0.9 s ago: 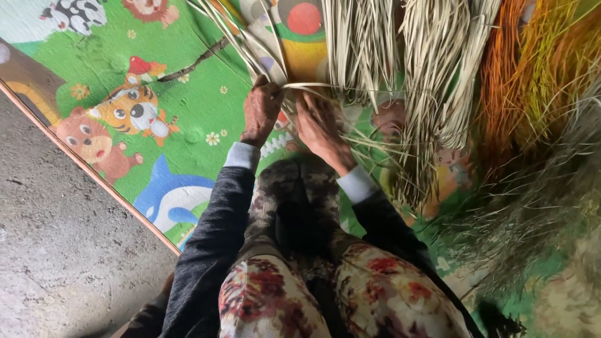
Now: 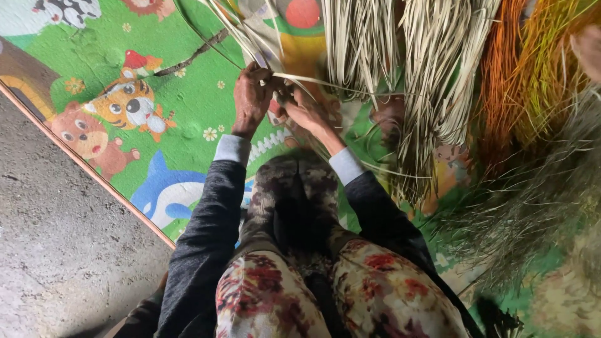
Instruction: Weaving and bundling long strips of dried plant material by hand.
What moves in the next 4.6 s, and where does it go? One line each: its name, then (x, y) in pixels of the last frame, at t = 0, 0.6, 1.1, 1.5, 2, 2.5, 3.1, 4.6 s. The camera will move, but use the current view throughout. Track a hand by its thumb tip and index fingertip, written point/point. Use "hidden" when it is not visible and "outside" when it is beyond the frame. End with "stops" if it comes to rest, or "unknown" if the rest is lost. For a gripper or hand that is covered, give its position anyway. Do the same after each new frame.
small bundle of pale dried plant strips: (268, 71) (273, 79) (273, 74) (276, 76) (280, 74) (280, 71) (270, 79) (282, 79)
left hand: (282, 80)/(276, 82) (241, 5)/(243, 6) (269, 84)/(268, 77) (270, 83)/(272, 78) (270, 81)/(270, 73) (279, 76)/(278, 72) (272, 53)/(283, 59) (290, 88)/(281, 85)
right hand: (273, 102)/(280, 96) (283, 94)/(283, 107) (276, 102)/(282, 100) (278, 91)/(281, 94) (284, 81)/(281, 94) (282, 85)/(279, 90) (281, 111)/(278, 116) (359, 184)/(372, 200)

